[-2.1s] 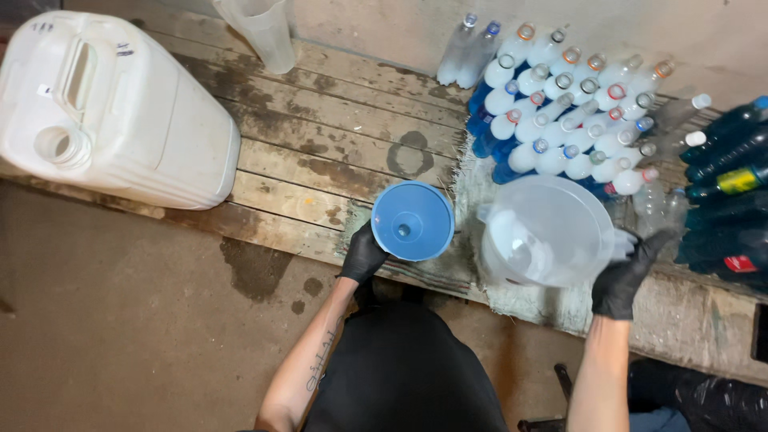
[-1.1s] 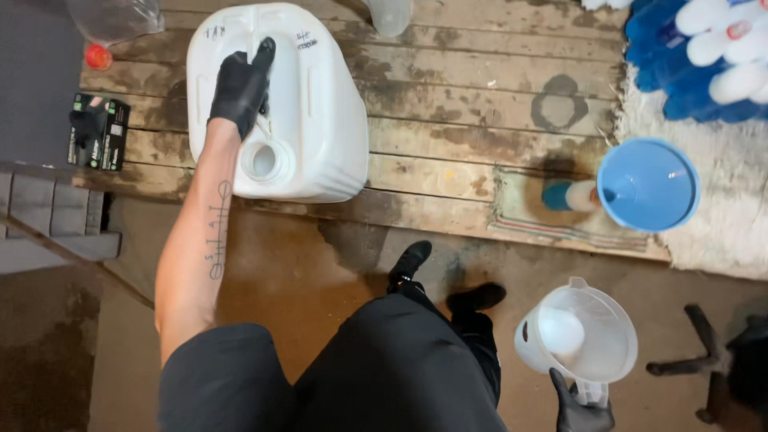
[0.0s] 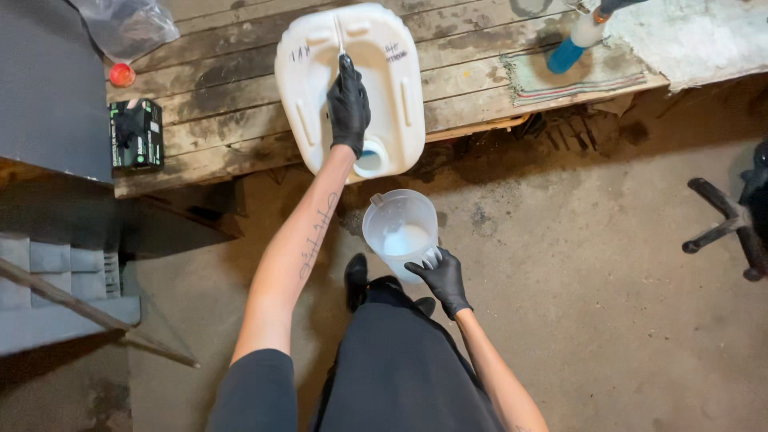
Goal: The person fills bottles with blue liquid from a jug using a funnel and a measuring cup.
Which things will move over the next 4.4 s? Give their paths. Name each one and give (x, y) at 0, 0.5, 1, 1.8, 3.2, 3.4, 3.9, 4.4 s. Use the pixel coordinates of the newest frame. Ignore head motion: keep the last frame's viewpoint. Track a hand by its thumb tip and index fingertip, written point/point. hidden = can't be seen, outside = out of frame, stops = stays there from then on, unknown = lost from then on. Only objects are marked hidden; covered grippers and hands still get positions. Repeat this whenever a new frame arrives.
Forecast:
large white plastic jug: (350, 90) (365, 118) (371, 141) (369, 154) (365, 160) (365, 162) (363, 163) (371, 153)
clear plastic measuring cup: (401, 232) (387, 247) (398, 266) (401, 269) (399, 273) (402, 273) stops
left hand: (344, 64)/(349, 59) (374, 149)/(378, 179) (393, 217)/(393, 235) (392, 242)/(395, 249) (393, 247)/(396, 251) (388, 248)/(396, 251) (394, 254)/(396, 252) (384, 205)/(388, 228)
right hand: (407, 265)/(418, 251) (385, 276)/(405, 264) (382, 292)/(402, 285) (388, 294)/(405, 282) (385, 296)/(400, 285) (388, 295)/(404, 287) (386, 296)/(401, 288) (426, 291)/(428, 302)

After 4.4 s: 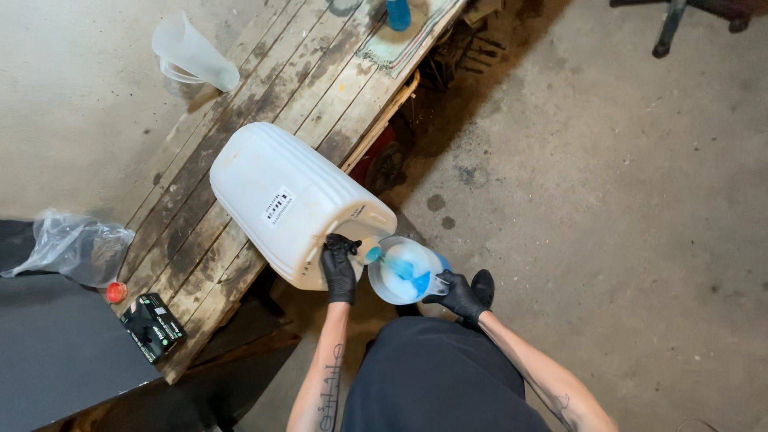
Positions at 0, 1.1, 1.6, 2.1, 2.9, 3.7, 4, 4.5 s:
large white plastic jug: (300, 206) (212, 158) (223, 174) (225, 111) (224, 84) stops
clear plastic measuring cup: (406, 271) (474, 118) outside outside outside outside outside outside
left hand: (335, 236)/(355, 250) (151, 114)/(159, 133) (145, 125)/(166, 157) (181, 65)/(155, 62) outside outside outside outside
right hand: (431, 273)/(442, 280) (507, 157)/(511, 128) outside outside outside outside outside outside

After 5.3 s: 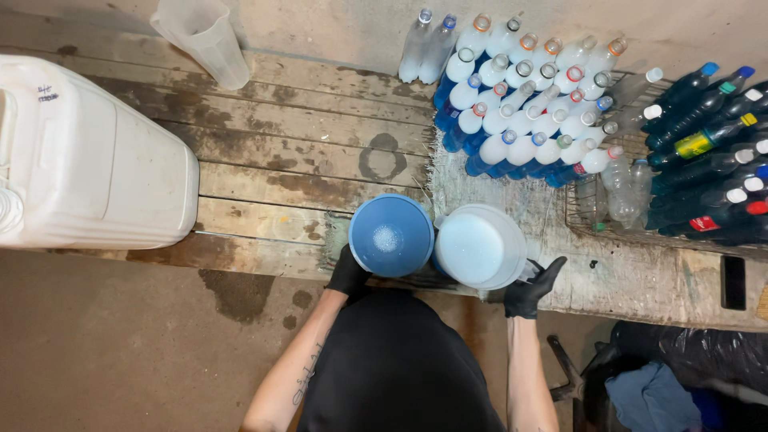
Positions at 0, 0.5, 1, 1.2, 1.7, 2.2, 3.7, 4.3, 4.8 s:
clear plastic measuring cup: (480, 247) (476, 257) (476, 257) (476, 257) (476, 257) (476, 257) (472, 261) (488, 251) (506, 254)
blue plastic funnel: (391, 236) (410, 210) (527, 209) (532, 241) (519, 282) (520, 272) (394, 216) (381, 229) (392, 245)
small clear bottle with orange neck ring: hidden hidden (450, 176) (460, 155) stops
small clear plastic bottle: (414, 48) (414, 48) (414, 48) (414, 48) (414, 48) (408, 68) hidden hidden hidden
left hand: (381, 254)/(374, 254) (391, 230)/(389, 225) (460, 185)/(459, 162) (474, 160)/(468, 141) (463, 69)/(460, 63) (419, 63)/(410, 54) (379, 242)/(373, 227) (378, 242)/(372, 226) (384, 244)/(378, 225)
right hand: (519, 263)/(563, 260) (538, 240)/(534, 248) (542, 239)/(542, 233) (552, 276)/(548, 267) (530, 316)/(520, 310) (531, 304)/(515, 306) (556, 280)/(517, 271) (570, 263)/(533, 268) (632, 242)/(609, 254)

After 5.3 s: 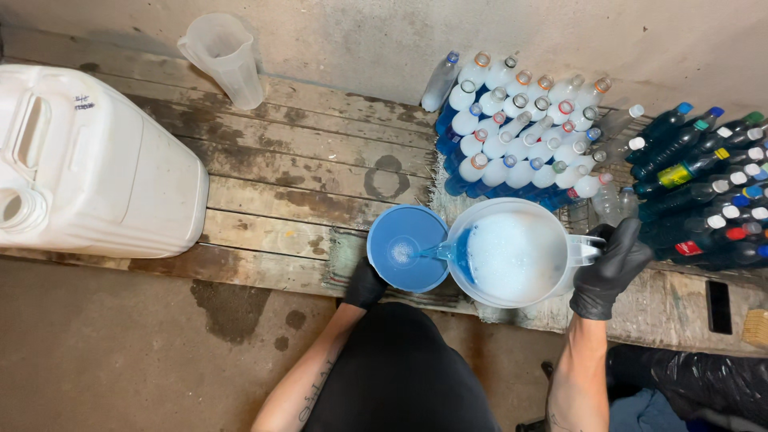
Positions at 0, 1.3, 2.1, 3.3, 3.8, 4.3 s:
right hand: (624, 224)/(611, 253) (631, 224)/(620, 247) (628, 223)/(621, 244) (638, 217)/(620, 252) (613, 220)/(613, 191) (620, 218)/(614, 249)

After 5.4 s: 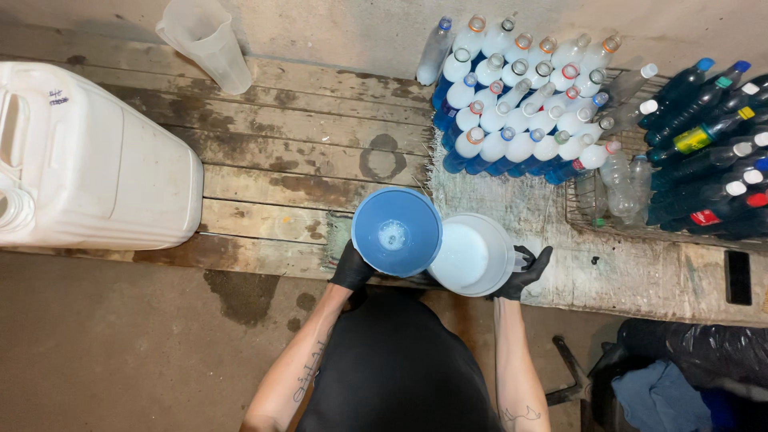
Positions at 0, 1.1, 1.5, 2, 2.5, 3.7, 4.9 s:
clear plastic measuring cup: (472, 254) (453, 249) stops
blue plastic funnel: (396, 232) (393, 235) (397, 234) (477, 269) (479, 285) (451, 292) (406, 218)
small clear plastic bottle: hidden hidden hidden (415, 205) (553, 177) (572, 169) (572, 169)
small clear bottle with blue neck ring: (433, 53) (433, 53) (433, 53) (433, 53) (433, 53) (429, 62) (362, 237)
left hand: (390, 251)/(387, 238) (383, 259)/(380, 245) (382, 260)/(379, 245) (409, 214)/(413, 197) (528, 184)/(528, 176) (431, 61)/(426, 54) (376, 226)/(365, 213)
right hand: (560, 252)/(528, 268) (480, 216)/(467, 223) (436, 240)/(436, 231) (505, 285)/(496, 287) (499, 307)/(490, 323) (481, 309)/(476, 304) (446, 237)/(436, 229)

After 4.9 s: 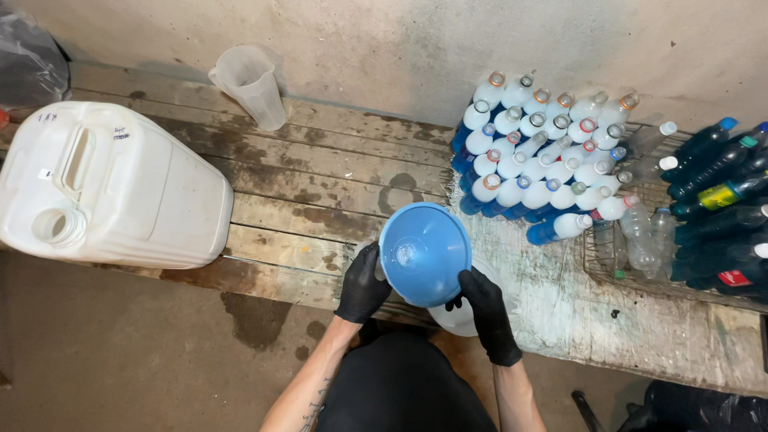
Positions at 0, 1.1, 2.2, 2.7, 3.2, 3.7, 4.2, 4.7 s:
clear plastic measuring cup: (458, 312) (468, 290) (502, 272) stops
blue plastic funnel: (425, 254) (389, 262) (409, 265) stops
left hand: (395, 260)/(386, 246) (375, 269)/(384, 266) (395, 283)/(394, 279) stops
right hand: (462, 275)/(453, 267) (558, 287)/(518, 287) (623, 228)/(572, 245) (615, 221)/(570, 241) (612, 223)/(574, 237) (608, 225)/(574, 234) stops

